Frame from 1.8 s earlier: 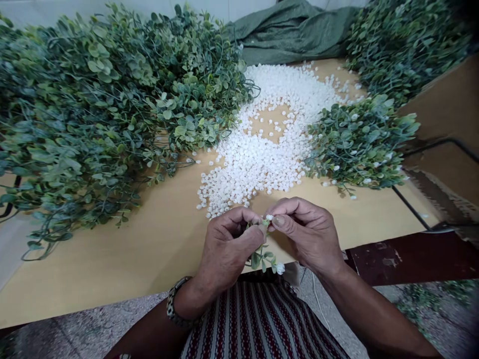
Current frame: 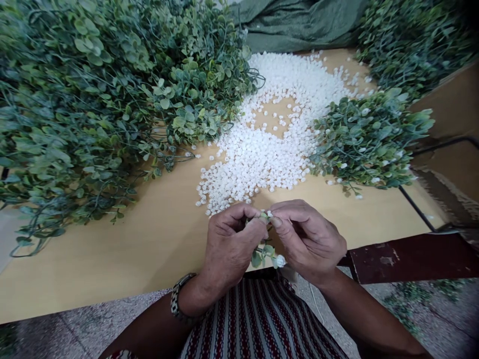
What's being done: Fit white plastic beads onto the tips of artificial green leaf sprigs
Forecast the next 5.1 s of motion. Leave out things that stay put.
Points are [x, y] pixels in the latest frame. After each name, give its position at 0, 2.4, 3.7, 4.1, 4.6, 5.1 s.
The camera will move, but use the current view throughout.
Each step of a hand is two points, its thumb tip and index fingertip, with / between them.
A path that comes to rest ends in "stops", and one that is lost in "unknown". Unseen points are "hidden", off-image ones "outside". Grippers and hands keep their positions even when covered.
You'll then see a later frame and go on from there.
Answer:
green leaf sprig: hidden hidden [200, 197] [206, 209] [227, 201] [215, 190]
green leaf sprig: hidden hidden [205, 151] [214, 158] [203, 159] [203, 159]
left hand: [265, 223]/[268, 230] [189, 203]/[201, 208] [200, 168]/[199, 167] [209, 188]/[208, 186] [211, 213]/[213, 188] [205, 198]/[193, 194]
right hand: [273, 221]/[270, 220] [301, 87]/[294, 95] [223, 185]/[218, 198] [240, 182]/[222, 155] [250, 185]/[238, 193] [229, 207]/[218, 185]

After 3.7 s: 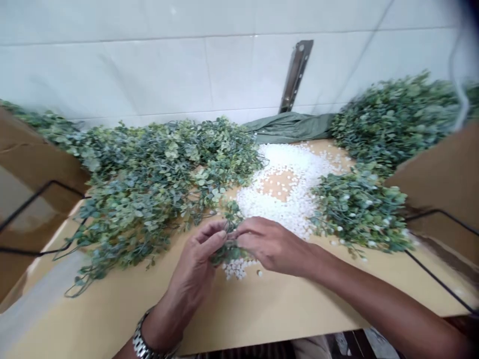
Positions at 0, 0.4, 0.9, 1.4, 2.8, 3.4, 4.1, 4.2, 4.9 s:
green leaf sprig: [227, 249] [234, 259] [247, 254] [239, 245] [232, 282] [225, 272] [251, 281] [252, 280] [259, 275]
left hand: [230, 228]/[228, 226] [237, 244]/[235, 242] [238, 262]/[238, 244] [233, 251]/[226, 247] [249, 280]/[246, 278] [242, 267]/[237, 263] [268, 278]/[265, 280] [270, 278]/[269, 280] [274, 273]/[276, 284]
right hand: [244, 241]/[239, 252] [255, 239]/[243, 218] [264, 243]/[254, 248] [248, 260]/[240, 241] [277, 266]/[274, 264] [266, 274]/[261, 276] [271, 267]/[276, 274] [272, 270]/[277, 275] [276, 268]/[280, 276]

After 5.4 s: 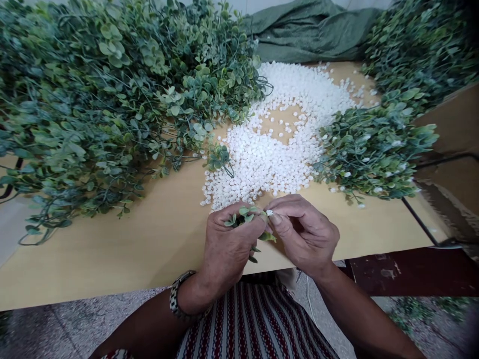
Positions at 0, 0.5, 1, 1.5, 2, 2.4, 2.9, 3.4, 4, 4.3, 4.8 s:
green leaf sprig: [249, 221] [251, 222] [252, 224] [252, 224] [252, 224] [263, 233] [245, 232] [239, 231] [241, 231] [244, 234] [248, 235]
white plastic bead: [269, 212] [270, 214] [269, 215] [271, 214] [267, 215] [265, 219] [262, 224] [257, 224] [258, 225] [263, 228] [266, 230]
white plastic bead: hidden hidden hidden hidden hidden hidden hidden hidden [266, 201] [264, 215] [265, 218]
left hand: [266, 218]/[263, 227] [264, 218]/[264, 229] [265, 214]/[265, 231] [268, 219]/[269, 224] [263, 219]/[260, 232] [277, 232]/[273, 243] [256, 219]/[253, 226] [250, 220]/[250, 225] [254, 219]/[253, 226] [257, 222]/[258, 230] [257, 225]/[260, 235]
right hand: [272, 218]/[269, 220] [272, 223]/[267, 218] [272, 226]/[264, 222] [276, 224]/[272, 213] [270, 225]/[267, 220] [275, 224]/[272, 229] [274, 199]/[269, 203] [262, 192]/[263, 199] [269, 200]/[271, 206] [264, 217]/[267, 219] [264, 220]/[268, 225]

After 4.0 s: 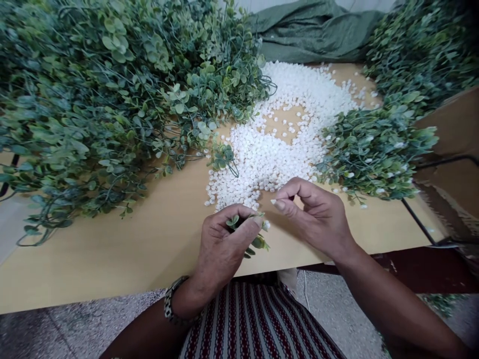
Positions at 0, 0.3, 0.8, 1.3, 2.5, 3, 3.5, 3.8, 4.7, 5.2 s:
green leaf sprig: [249, 231] [252, 234] [256, 235] [257, 234] [262, 237] [264, 236] [263, 240] [274, 239] [268, 242] [270, 242]
white plastic bead: [266, 225] [271, 228] [274, 230] [274, 228] [278, 231] [282, 234] [279, 240] [293, 249] [286, 242] [288, 245]
white plastic bead: [273, 201] [272, 215] [272, 218] [272, 216] [274, 217] [278, 218] [275, 220] hidden hidden hidden
left hand: [262, 219]/[261, 226] [265, 222]/[266, 230] [265, 225]/[269, 235] [264, 226]/[270, 238] [270, 223]/[276, 239] [276, 221]/[282, 237] [277, 224]/[280, 238] [284, 233]/[276, 207] [270, 225]/[276, 234] [270, 224]/[277, 235]
right hand: [276, 200]/[278, 206] [272, 217]/[275, 219] [272, 220]/[276, 225] [273, 219]/[274, 221] [278, 224]/[273, 224] [282, 226]/[280, 219] [280, 233]/[275, 222] [291, 226]/[285, 218] [290, 195]/[284, 198] [283, 202]/[282, 210]

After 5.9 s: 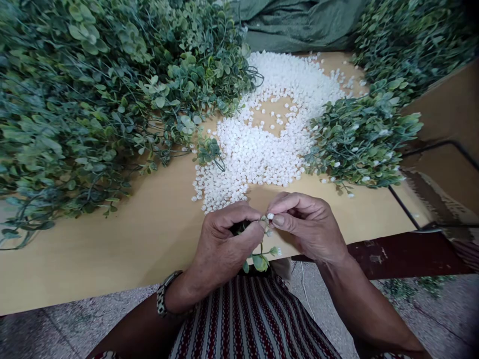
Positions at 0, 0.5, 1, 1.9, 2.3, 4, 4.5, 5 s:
green leaf sprig: [259, 247] [259, 248] [261, 249] [261, 246] [261, 245] [269, 259] [363, 156] hidden
white plastic bead: [278, 251] [277, 250] [278, 251] [279, 246] [279, 245] [292, 282] [374, 203] hidden
right hand: [270, 220]/[273, 214] [266, 218]/[268, 220] [270, 217]/[272, 221] [271, 220]/[268, 220] [271, 220]/[268, 218] [280, 228]/[277, 219] [430, 125]/[417, 129] [434, 103]/[424, 104]

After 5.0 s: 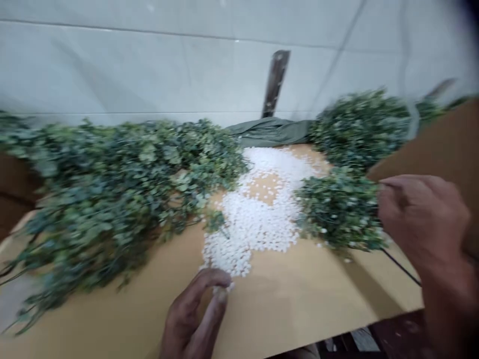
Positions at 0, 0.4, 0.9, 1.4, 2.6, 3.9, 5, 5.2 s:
green leaf sprig: [215, 221] [214, 225] [242, 227] [240, 282] [208, 296] [224, 302] stops
white plastic bead: hidden hidden hidden hidden [247, 273] [250, 285] stops
left hand: [220, 291]/[226, 294] [202, 289]/[211, 294] [232, 286]/[230, 261] [248, 289]/[236, 282] [231, 289]/[227, 290] [251, 290]/[243, 290] [254, 288]/[248, 296] [254, 291]/[249, 301]
right hand: [367, 189]/[362, 189] [221, 232]/[221, 225] [247, 239]/[248, 229] [242, 292]/[249, 311] [251, 275]/[252, 282] [251, 289]/[253, 293] stops

